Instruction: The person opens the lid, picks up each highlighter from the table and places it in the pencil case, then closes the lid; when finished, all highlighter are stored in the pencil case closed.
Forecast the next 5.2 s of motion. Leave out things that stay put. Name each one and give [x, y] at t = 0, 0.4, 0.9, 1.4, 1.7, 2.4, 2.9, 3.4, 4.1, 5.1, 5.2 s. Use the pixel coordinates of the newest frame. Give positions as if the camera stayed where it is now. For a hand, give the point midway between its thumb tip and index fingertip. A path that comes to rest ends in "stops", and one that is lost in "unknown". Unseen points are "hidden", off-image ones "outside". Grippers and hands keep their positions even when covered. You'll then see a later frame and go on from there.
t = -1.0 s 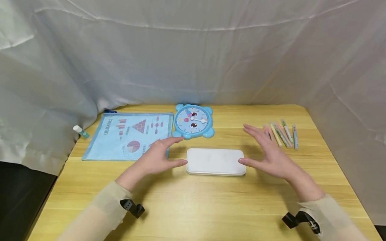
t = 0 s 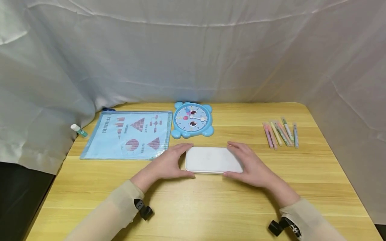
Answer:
white plastic pencil case: [213, 160] [213, 158] [213, 158] [213, 157] [213, 157] [216, 157] [217, 154] [217, 151] stops
right hand: [226, 159] [225, 159] [222, 157] [222, 158] [222, 156] [230, 147] [238, 135] [242, 130] stops

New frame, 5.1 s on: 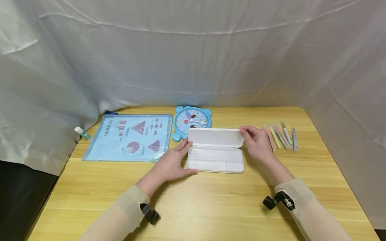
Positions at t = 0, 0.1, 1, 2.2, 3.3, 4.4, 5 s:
purple highlighter with pink cap: [262, 137] [262, 137] [262, 137] [262, 137] [262, 137] [260, 139] [264, 127]
right hand: [240, 130] [240, 130] [241, 131] [262, 128] [272, 136] [265, 145] [270, 135]

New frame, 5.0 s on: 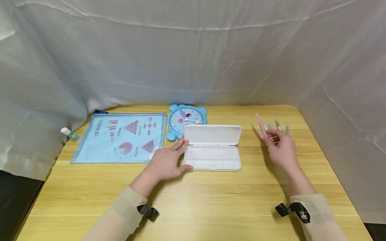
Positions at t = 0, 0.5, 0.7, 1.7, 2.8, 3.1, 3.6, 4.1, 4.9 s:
purple highlighter with pink cap: [262, 127] [258, 124] [256, 124] [230, 139] [205, 156] stops
right hand: [266, 134] [262, 131] [260, 132] [234, 141] [214, 153] [219, 151] [243, 141] [265, 139] [271, 150]

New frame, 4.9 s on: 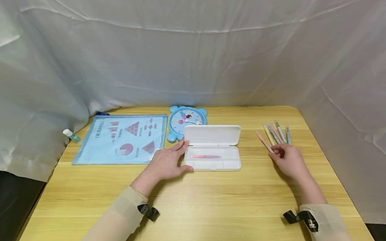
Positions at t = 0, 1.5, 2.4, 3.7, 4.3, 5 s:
orange highlighter: [265, 144] [233, 139] [208, 149] [206, 152] stops
right hand: [271, 151] [242, 145] [219, 151] [236, 145] [268, 135] [271, 140]

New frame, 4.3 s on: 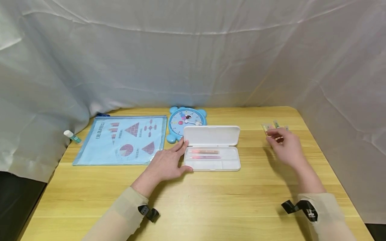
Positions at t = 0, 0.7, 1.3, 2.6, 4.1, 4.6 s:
yellow highlighter: [265, 131] [268, 135] [266, 132] [221, 134] [205, 152] [205, 152]
right hand: [267, 136] [271, 141] [274, 139] [231, 138] [216, 151] [241, 140]

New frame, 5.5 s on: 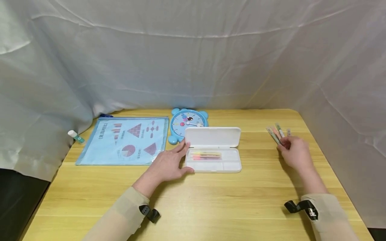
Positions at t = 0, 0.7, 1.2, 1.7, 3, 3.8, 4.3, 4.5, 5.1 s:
gray-green highlighter: [274, 137] [273, 140] [267, 134] [254, 118] [205, 150] stops
peach-pink highlighter: [277, 135] [277, 135] [277, 135] [277, 135] [277, 135] [277, 135] [276, 139] [279, 142] [269, 134]
right hand: [280, 143] [277, 147] [274, 139] [264, 126] [215, 152] [234, 145] [281, 145] [283, 148] [277, 142]

